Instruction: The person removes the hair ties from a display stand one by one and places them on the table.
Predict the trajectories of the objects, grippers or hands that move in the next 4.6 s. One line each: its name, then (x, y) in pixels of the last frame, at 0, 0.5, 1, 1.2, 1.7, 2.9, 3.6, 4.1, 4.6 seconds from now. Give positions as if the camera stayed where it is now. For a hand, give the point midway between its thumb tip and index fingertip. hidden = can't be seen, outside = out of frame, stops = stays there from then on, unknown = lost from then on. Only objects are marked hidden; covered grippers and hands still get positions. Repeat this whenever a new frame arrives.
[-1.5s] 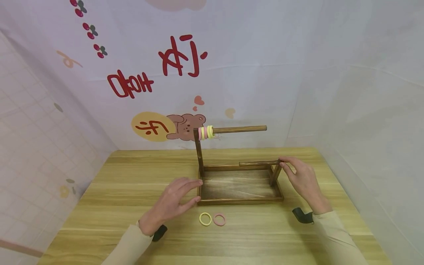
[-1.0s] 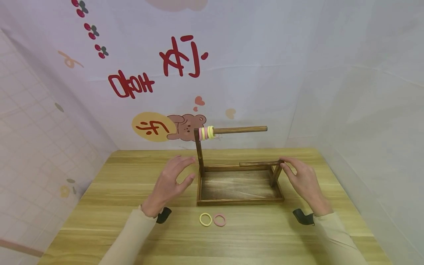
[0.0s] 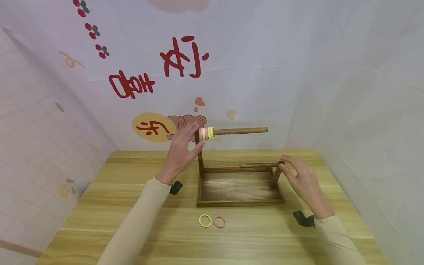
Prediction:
yellow hair tie: (213, 132) (213, 132) (213, 132) (213, 132) (213, 133) (214, 132) (216, 132) (219, 131) (222, 131)
right hand: (282, 162) (267, 150) (236, 139) (227, 136) (212, 134) (212, 133) (215, 133) (218, 133) (221, 133)

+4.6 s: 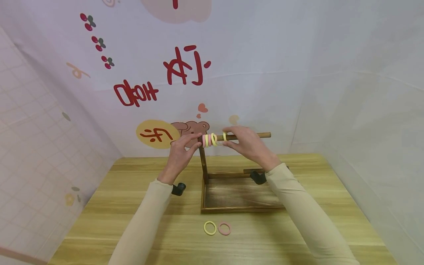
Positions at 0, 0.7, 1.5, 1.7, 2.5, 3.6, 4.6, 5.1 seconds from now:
yellow hair tie: (225, 136) (228, 136) (234, 136) (236, 136) (239, 135) (244, 135) (249, 134) (252, 134)
right hand: (224, 138) (228, 138) (233, 137) (234, 137) (238, 137) (244, 136) (249, 136) unknown

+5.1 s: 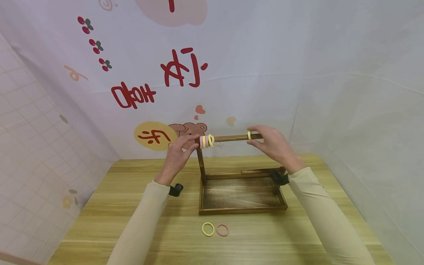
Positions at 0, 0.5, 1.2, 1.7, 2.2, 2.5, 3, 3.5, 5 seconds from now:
yellow hair tie: (249, 135) (252, 135) (256, 135) (259, 135) (262, 135) (265, 135) (269, 135) (273, 138) (254, 190)

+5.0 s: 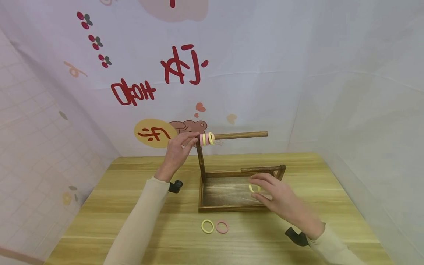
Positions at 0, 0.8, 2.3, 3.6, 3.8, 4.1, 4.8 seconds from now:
yellow hair tie: (254, 188) (244, 213) (234, 227) stops
right hand: (250, 190) (242, 217) (231, 231) (230, 216) (229, 209) (229, 193) (224, 162)

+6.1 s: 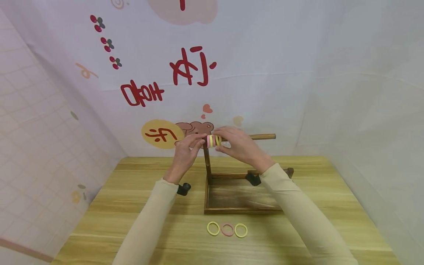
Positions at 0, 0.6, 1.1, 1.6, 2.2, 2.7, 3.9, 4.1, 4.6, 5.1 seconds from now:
yellow hair tie: (218, 141) (219, 140) (221, 140) (226, 139) (232, 138) (235, 137) (242, 137) (243, 136) (246, 136) (249, 137)
right hand: (215, 142) (216, 142) (219, 141) (224, 141) (230, 140) (233, 138) (240, 138) (242, 138) (245, 138) unknown

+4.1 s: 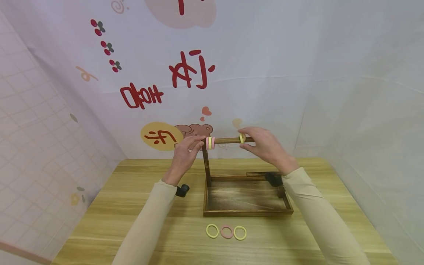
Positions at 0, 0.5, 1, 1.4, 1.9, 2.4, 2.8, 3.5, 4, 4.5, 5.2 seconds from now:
yellow hair tie: (242, 138) (245, 138) (248, 139) (250, 139) (252, 139) (254, 139) (257, 139) (260, 139) (263, 138) (266, 138) (270, 138)

